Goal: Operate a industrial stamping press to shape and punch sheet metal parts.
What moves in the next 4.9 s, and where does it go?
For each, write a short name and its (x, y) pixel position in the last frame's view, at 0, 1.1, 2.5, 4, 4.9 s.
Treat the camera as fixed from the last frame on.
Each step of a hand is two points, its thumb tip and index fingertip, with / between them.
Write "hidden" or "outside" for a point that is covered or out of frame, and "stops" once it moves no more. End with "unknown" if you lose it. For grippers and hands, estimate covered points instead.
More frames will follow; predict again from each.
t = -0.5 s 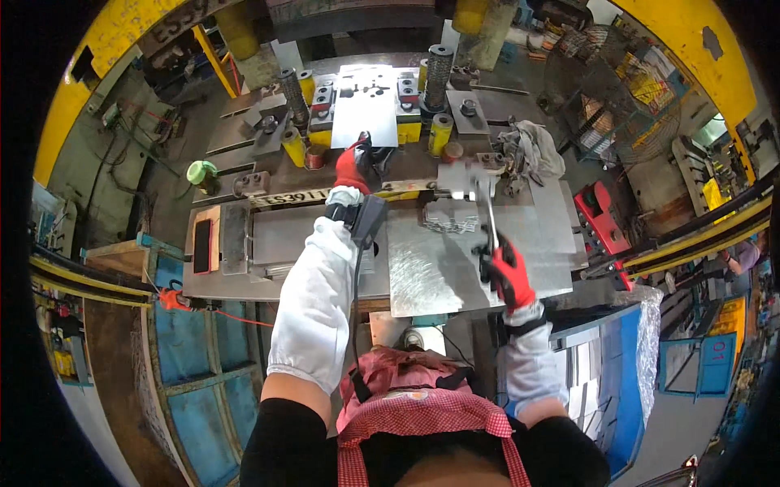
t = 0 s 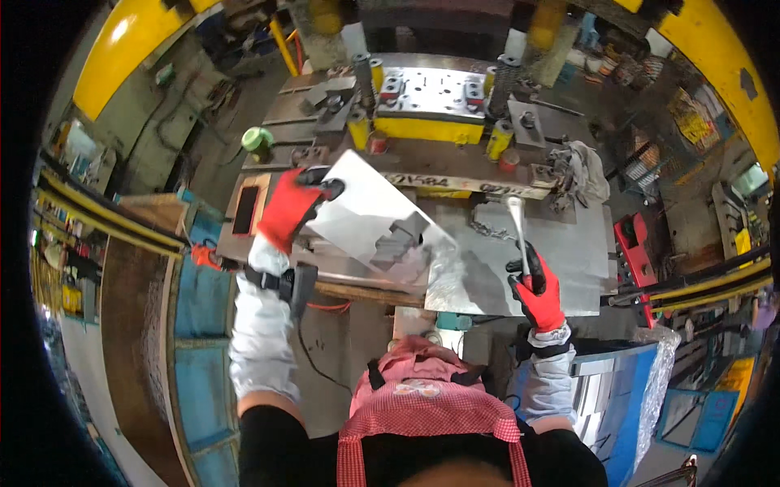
rectangular metal sheet with punched cutouts: (375, 219) (426, 115) (427, 115) (428, 118) (333, 264)
long metal pickup tool: (522, 241) (463, 128) (562, 273) (564, 274) (496, 239)
left hand: (329, 190)/(331, 178) (407, 162)/(431, 158) (410, 154)/(428, 155) (412, 152)/(431, 155) (299, 331)/(300, 318)
right hand: (515, 281)/(523, 248) (463, 142)/(458, 143) (548, 279)/(551, 278) (549, 280)/(556, 274) (501, 273)/(494, 250)

